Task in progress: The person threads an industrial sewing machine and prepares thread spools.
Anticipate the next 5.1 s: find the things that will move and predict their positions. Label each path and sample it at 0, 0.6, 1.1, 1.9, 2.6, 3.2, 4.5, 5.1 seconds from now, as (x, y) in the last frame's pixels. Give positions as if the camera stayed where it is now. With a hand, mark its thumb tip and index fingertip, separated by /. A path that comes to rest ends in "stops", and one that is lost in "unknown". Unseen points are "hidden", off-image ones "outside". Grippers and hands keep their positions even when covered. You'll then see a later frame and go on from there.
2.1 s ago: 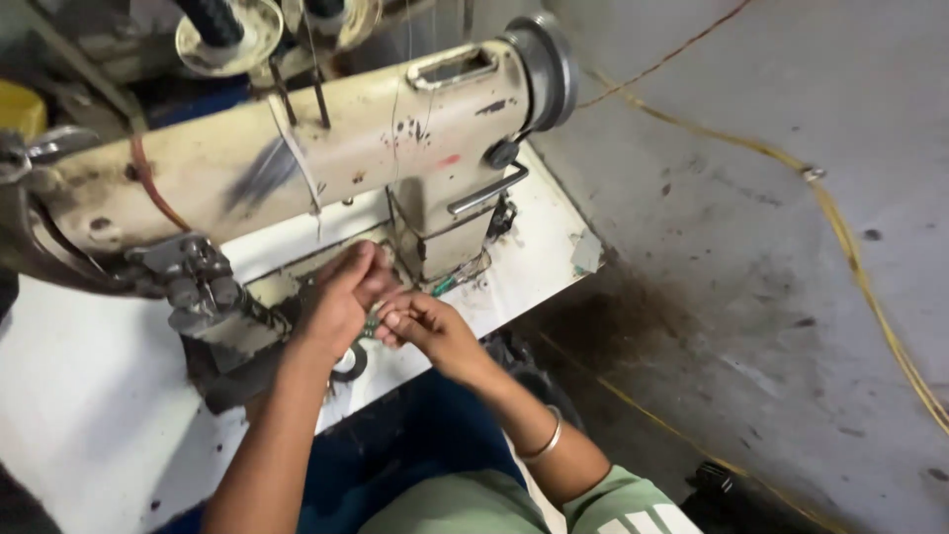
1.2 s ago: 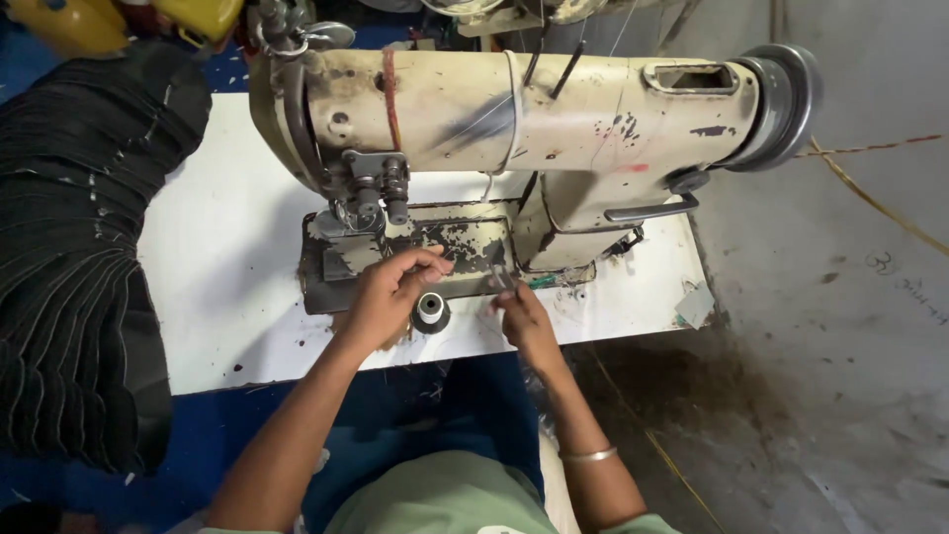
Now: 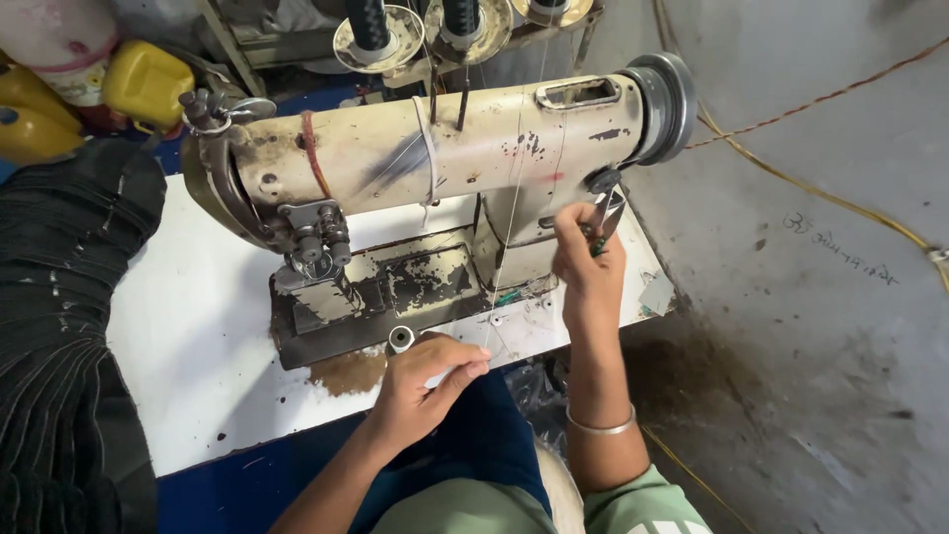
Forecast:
green thread snips: (602, 225) (611, 185) (613, 135) (650, 171) (574, 231) (521, 273) (491, 355) (491, 355)
left hand: (479, 367)/(482, 355) (506, 361)/(511, 344) (506, 363)/(504, 313) (548, 175)/(563, 171) (491, 232)/(496, 226) (485, 229)/(486, 226) (506, 182)/(518, 163) (563, 103)/(568, 72)
right hand: (565, 219)/(562, 222) (583, 189)/(578, 195) (582, 110)/(595, 100) (603, 169)/(587, 177) (552, 274)/(541, 261) (503, 285)/(513, 265) (569, 250)/(572, 212) (556, 118)/(559, 99)

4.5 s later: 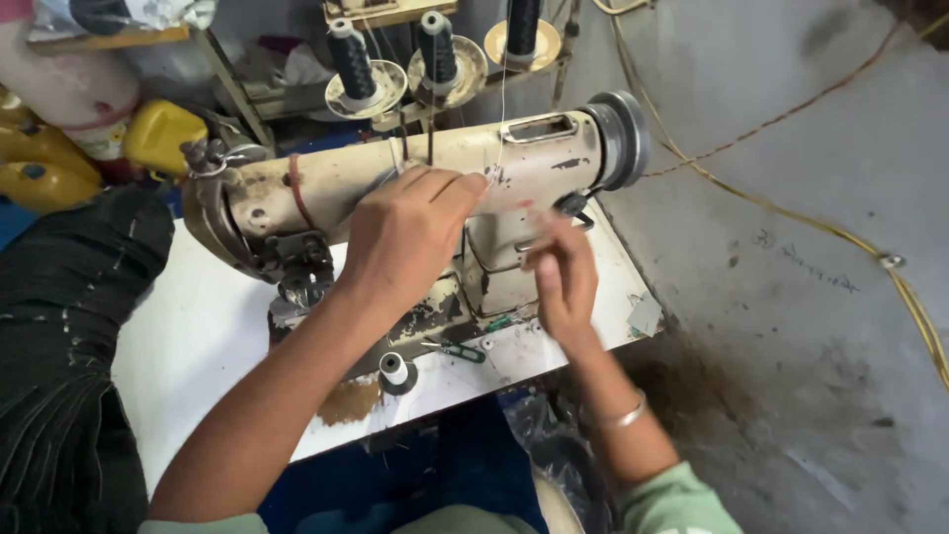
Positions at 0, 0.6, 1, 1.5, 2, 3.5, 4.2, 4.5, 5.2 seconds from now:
white thread cone with black base: (396, 372) (396, 372) (396, 372) (396, 372) (396, 372) outside outside outside hidden
left hand: (471, 203)/(479, 185) (515, 129)/(517, 102) (528, 91)/(523, 68) (543, 63)/(552, 61) (536, 63)/(539, 49) outside outside outside outside
right hand: (542, 262)/(543, 227) (516, 142)/(518, 125) (547, 98)/(536, 95) (562, 60)/(553, 58) (534, 80)/(537, 65) (349, 520)/(326, 507) (376, 481)/(369, 472) (398, 458)/(393, 451) (403, 460)/(395, 450)

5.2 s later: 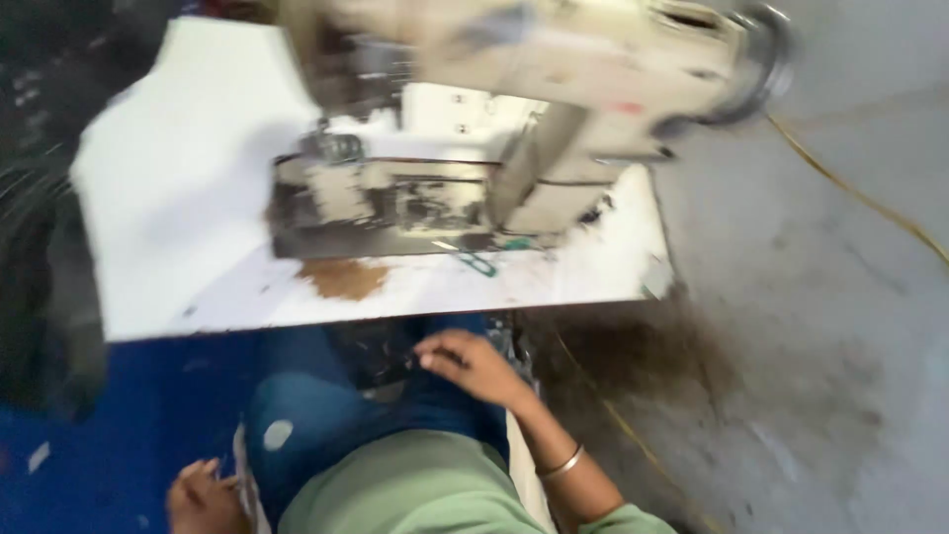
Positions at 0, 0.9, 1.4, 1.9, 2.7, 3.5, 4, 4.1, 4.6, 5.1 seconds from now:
bobbin wound with white thread: hidden hidden hidden hidden hidden hidden hidden hidden (484, 391) (442, 367)
left hand: (194, 470)/(206, 463) (366, 396)/(369, 394) (575, 365)/(580, 365) (563, 398)/(579, 401) (563, 381)/(572, 384) (491, 424)/(508, 396) (503, 445)/(515, 428) (512, 439)/(525, 419) (483, 403)/(491, 379) (443, 376)/(453, 359)
right hand: (428, 367)/(422, 354) (644, 247)/(640, 270) (604, 406)/(590, 413) unknown

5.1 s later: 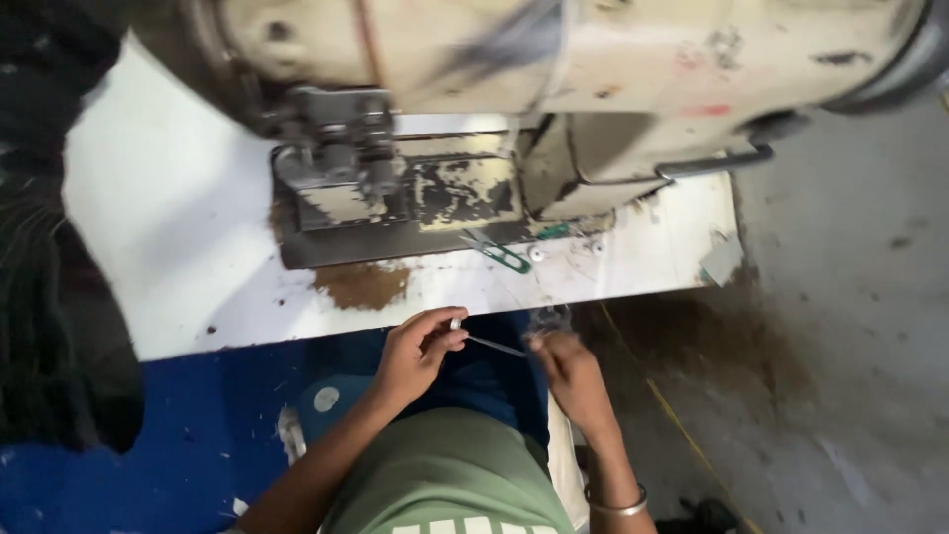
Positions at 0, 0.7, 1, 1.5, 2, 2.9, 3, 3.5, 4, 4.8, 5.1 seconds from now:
bobbin wound with white thread: (455, 325) (343, 274) (242, 163) (281, 276) (312, 272) (317, 268) (321, 271) hidden hidden hidden hidden
small metal bobbin cover: hidden (346, 154) (346, 154) (346, 154) (346, 154) (346, 154) (346, 154) (368, 150) (377, 190) (389, 247) (389, 247)
left hand: (459, 334)/(465, 313) (345, 285)/(348, 269) (236, 167)/(251, 156) (273, 274)/(286, 264) (312, 275)/(309, 261) (322, 273)/(315, 260) stops
right hand: (547, 339)/(541, 339) (437, 279)/(473, 296) (344, 179)/(387, 201) (603, 371)/(614, 358) (447, 198)/(461, 181) (429, 147)/(422, 142) (409, 138)/(413, 144) (395, 144)/(411, 156) (465, 131)/(460, 129) (364, 163)/(370, 145) (459, 133)/(458, 118)

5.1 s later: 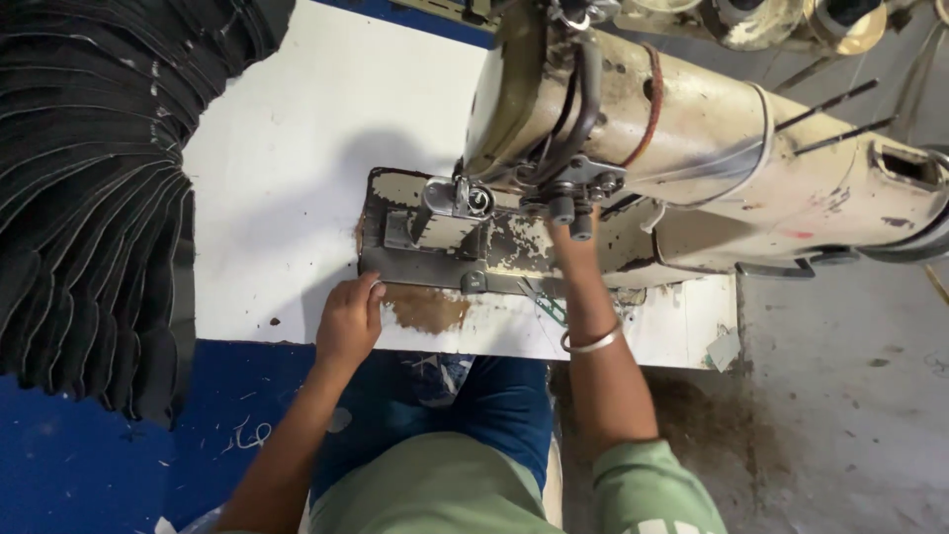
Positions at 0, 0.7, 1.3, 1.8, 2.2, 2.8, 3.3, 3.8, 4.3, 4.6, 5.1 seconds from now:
bobbin wound with white thread: hidden (434, 300) (432, 301) (430, 299) (470, 259) (481, 194) (464, 301) (456, 332) (420, 335) (376, 307) (432, 325)
left hand: (382, 289)/(376, 275) (432, 307)/(429, 294) (435, 311)/(428, 301) (431, 308)/(430, 293) (462, 275)/(460, 254) (475, 247)/(483, 231) (462, 322)/(452, 289) (453, 347)/(455, 321) (430, 345)/(426, 328) (384, 318)/(382, 301) (436, 334)/(431, 321)
right hand: (543, 198)/(547, 187) (558, 197)/(537, 199) (560, 151)/(535, 148) (535, 203)/(512, 212) (477, 258)/(469, 250) (487, 197)/(489, 185) (482, 302)/(481, 290) (471, 337)/(471, 329) (568, 375)/(573, 354) (599, 398)/(598, 391) (471, 367)/(465, 352)

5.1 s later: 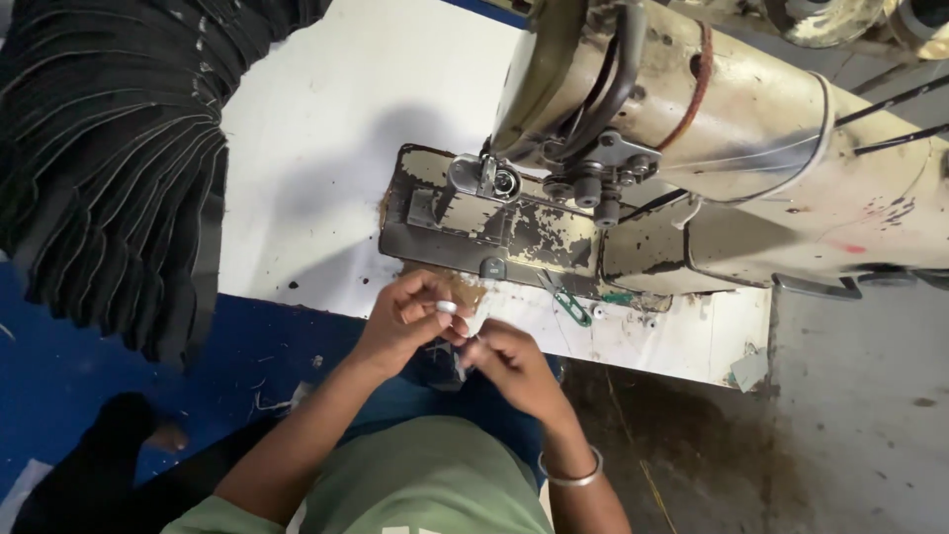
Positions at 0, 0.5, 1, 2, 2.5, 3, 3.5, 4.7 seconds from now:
green thread snips: (568, 303) (568, 303) (568, 303) (568, 303) (568, 303) (563, 296) (560, 291) (605, 295)
bobbin wound with white thread: (445, 307) (420, 228) (387, 269) (506, 178) stops
left hand: (448, 317)/(444, 304) (413, 229)/(418, 229) (381, 263)/(391, 264) (510, 223)/(513, 221) (408, 216)/(418, 209) (392, 251)/(390, 230) (375, 240)/(377, 232) (377, 243)/(377, 232)
right hand: (480, 354)/(476, 339) (484, 270)/(487, 267) (468, 380)/(475, 380) (513, 184)/(515, 183) (512, 186)/(524, 187) (534, 276)/(542, 286) (555, 301)/(564, 285) (769, 203)/(768, 211)

